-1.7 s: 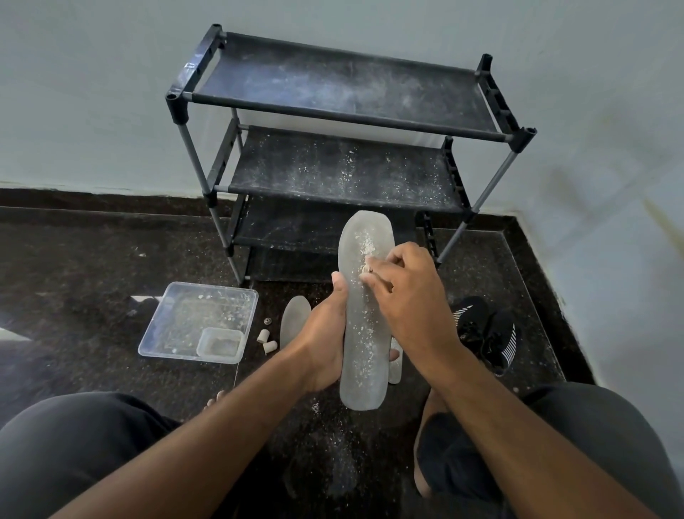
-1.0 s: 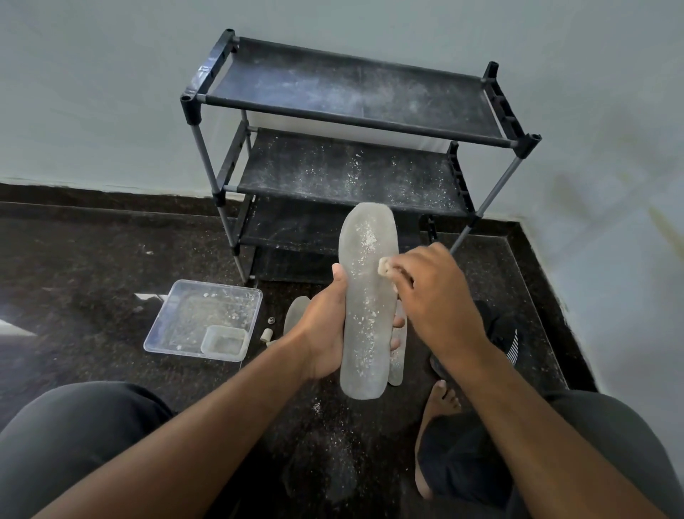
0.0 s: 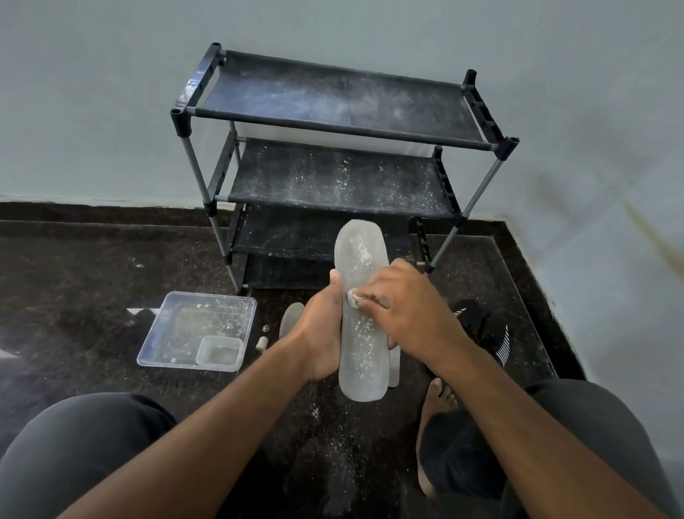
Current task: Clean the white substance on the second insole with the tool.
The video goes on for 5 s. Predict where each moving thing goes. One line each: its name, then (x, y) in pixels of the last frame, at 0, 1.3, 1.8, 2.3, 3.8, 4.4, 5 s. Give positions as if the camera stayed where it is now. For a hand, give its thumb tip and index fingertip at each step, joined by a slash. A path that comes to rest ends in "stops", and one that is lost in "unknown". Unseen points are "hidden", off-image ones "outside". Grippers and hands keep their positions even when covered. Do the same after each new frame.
grey insole: (363, 312) (384, 331) (378, 324) (375, 327) (372, 330) (369, 327) (358, 318)
small white cloth wad: (354, 297) (400, 244) (415, 245) (409, 255) (377, 264) (380, 259) (362, 271)
left hand: (340, 269)/(390, 287) (375, 285)/(416, 317) (355, 275)/(407, 298) (352, 279)/(408, 307) (357, 275)/(407, 309) (355, 273)/(406, 307) (343, 271)/(385, 295)
right hand: (357, 296)/(358, 298) (408, 242)/(401, 237) (421, 237)/(417, 229) (411, 251)/(409, 247) (380, 261)/(373, 260) (383, 253)/(377, 257) (365, 273)/(357, 275)

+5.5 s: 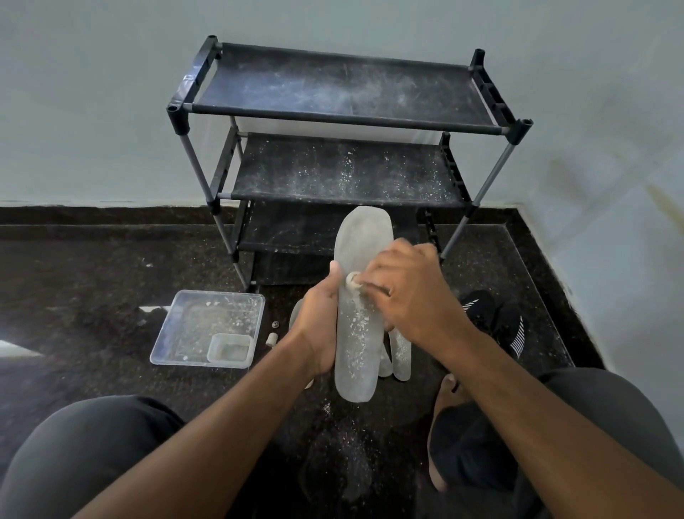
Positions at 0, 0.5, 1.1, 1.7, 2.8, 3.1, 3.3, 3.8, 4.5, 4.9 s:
grey insole: (360, 305) (361, 299) (359, 295) (362, 301) (359, 302) (354, 291) (353, 289) (349, 291) (345, 285) (345, 278)
small white cloth wad: (354, 281) (360, 274) (362, 281) (363, 282) (367, 290) (358, 294) (354, 309) (356, 299) (356, 303) (358, 319)
left hand: (341, 261)/(388, 279) (332, 261)/(377, 278) (331, 259)/(374, 275) (338, 261)/(379, 278) (331, 259)/(376, 279) (325, 253)/(368, 275) (321, 249)/(361, 273) (308, 251)/(351, 276) (296, 244)/(353, 265) (300, 241)/(357, 262)
right hand: (357, 284)/(356, 290) (363, 278)/(363, 282) (367, 288)/(367, 289) (370, 288)/(370, 289) (372, 295)/(370, 296) (361, 301)/(362, 304) (358, 315)/(362, 317) (360, 303)/(362, 304) (359, 307)/(358, 305) (358, 324)/(359, 321)

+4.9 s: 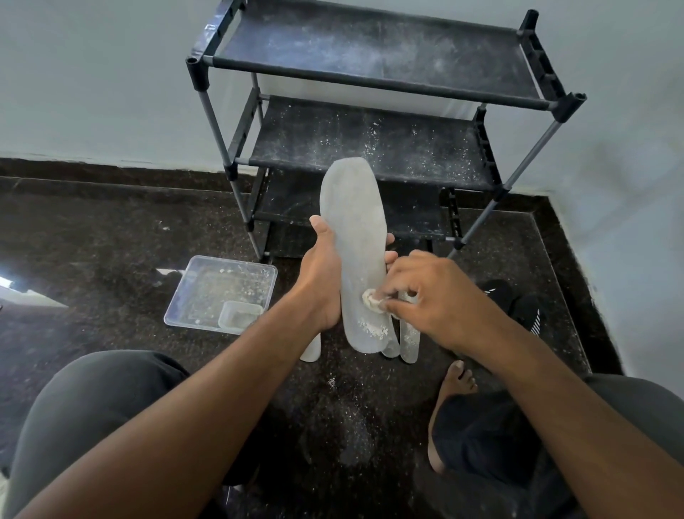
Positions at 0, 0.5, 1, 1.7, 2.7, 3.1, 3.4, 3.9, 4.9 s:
grey insole: (361, 256) (362, 263) (363, 261) (372, 271) (357, 254) (359, 255) (361, 257) (381, 273) (371, 268)
small white cloth wad: (372, 300) (366, 338) (369, 313) (379, 270) (364, 320) (372, 289) (379, 325) (384, 271) (358, 269)
left hand: (318, 214)/(375, 241) (319, 215)/(391, 247) (318, 213)/(387, 242) (337, 219)/(384, 249) (309, 208)/(381, 236) (315, 207)/(383, 236) (315, 208)/(386, 238) (345, 221)/(399, 249) (335, 221)/(389, 234)
right hand: (372, 305)/(373, 302) (371, 340)/(370, 338) (367, 316)/(374, 321) (378, 274)/(382, 276) (366, 317)/(367, 317) (375, 292)/(378, 290) (379, 320)/(381, 320) (386, 273)/(391, 277) (362, 281)/(358, 278)

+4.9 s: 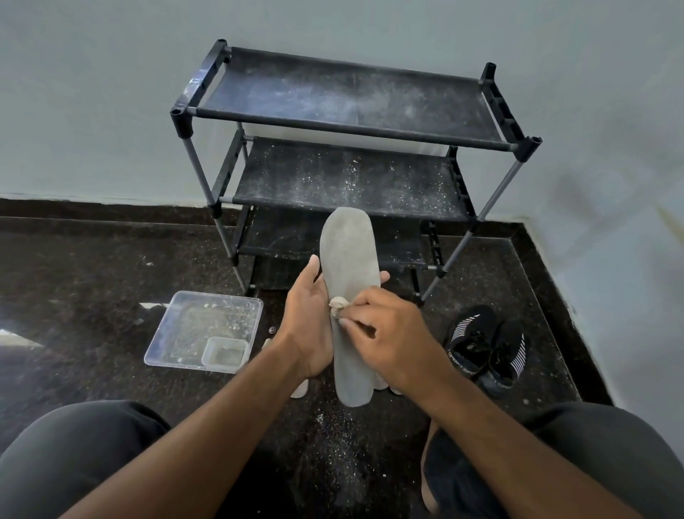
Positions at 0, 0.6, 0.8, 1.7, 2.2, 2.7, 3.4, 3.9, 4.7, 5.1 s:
grey insole: (352, 303) (375, 333) (353, 323) (367, 346) (374, 347) (356, 349) (372, 365) (373, 376) (374, 378) (364, 373)
small white cloth wad: (338, 306) (375, 280) (343, 316) (358, 299) (390, 268) (345, 298) (349, 296) (375, 270) (374, 275) (351, 295)
left hand: (315, 259)/(368, 269) (352, 277)/(395, 300) (332, 266)/(378, 289) (353, 280)/(397, 301) (361, 281)/(408, 311) (326, 261)/(375, 282) (336, 268)/(386, 289) (351, 280)/(392, 293) (355, 279)/(395, 279) (342, 272)/(386, 292)
right hand: (342, 318)/(339, 315) (377, 280)/(375, 277) (347, 318)/(350, 323) (358, 298)/(359, 304) (395, 265)/(391, 269) (351, 302)/(346, 300) (354, 295)/(354, 302) (382, 272)/(380, 273) (380, 277)/(377, 289) (360, 297)/(363, 310)

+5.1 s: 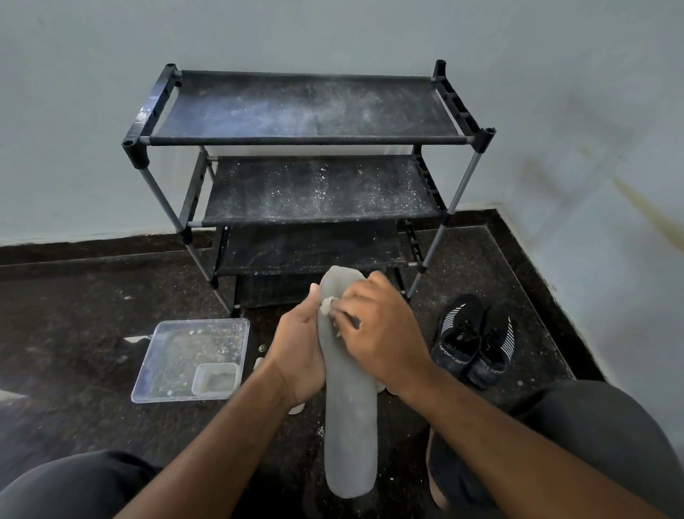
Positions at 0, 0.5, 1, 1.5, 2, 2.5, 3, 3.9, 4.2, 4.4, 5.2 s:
grey insole: (351, 383) (356, 376) (364, 383) (370, 387) (372, 383) (366, 379) (350, 369) (350, 368) (344, 371) (350, 363) (353, 386)
small white cloth wad: (327, 307) (342, 286) (366, 269) (345, 282) (360, 280) (343, 291) (326, 309) (333, 305) (324, 316) (349, 289) (340, 291)
left hand: (316, 285)/(363, 299) (316, 283)/(356, 300) (324, 288)/(366, 298) (330, 292)/(367, 299) (329, 293)/(365, 297) (324, 290)/(364, 299) (314, 284)/(355, 295) (306, 279)/(353, 290) (301, 280)/(351, 289) (302, 278)/(347, 291) (315, 281)/(367, 301)
right hand: (336, 308)/(341, 320) (349, 289)/(353, 301) (370, 272)/(369, 279) (351, 286)/(351, 288) (364, 282)/(362, 283) (347, 294)/(347, 299) (330, 311)/(331, 313) (338, 308)/(344, 315) (330, 318)/(336, 329) (353, 290)/(354, 297) (345, 290)/(347, 302)

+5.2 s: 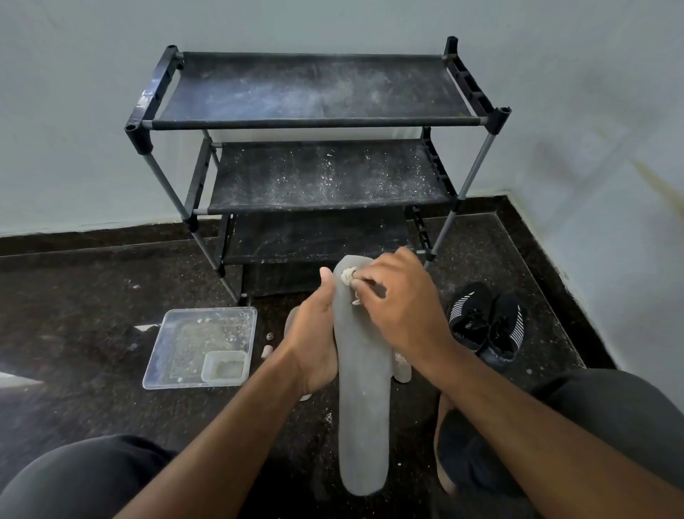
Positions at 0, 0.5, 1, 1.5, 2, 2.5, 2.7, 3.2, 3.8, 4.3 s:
grey insole: (363, 373) (360, 374) (354, 375) (341, 373) (355, 347) (351, 338) (339, 333) (339, 330) (354, 330) (352, 316)
small white cloth wad: (349, 278) (341, 292) (330, 305) (320, 327) (353, 287) (339, 307) (327, 323) (327, 310) (359, 279) (358, 280)
left hand: (324, 268)/(377, 288) (322, 266)/(377, 291) (314, 263)/(368, 278) (309, 261)/(359, 268) (343, 279)/(382, 295) (332, 267)/(377, 286) (319, 263)/(367, 279) (318, 263)/(367, 278) (332, 268)/(379, 279) (323, 259)/(373, 270)
right hand: (355, 277)/(357, 289) (349, 287)/(355, 302) (338, 303)/(342, 317) (327, 323)/(331, 338) (361, 283)/(358, 284) (345, 306)/(350, 315) (331, 319)/(341, 328) (338, 306)/(333, 298) (360, 279)/(358, 287) (362, 279)/(361, 267)

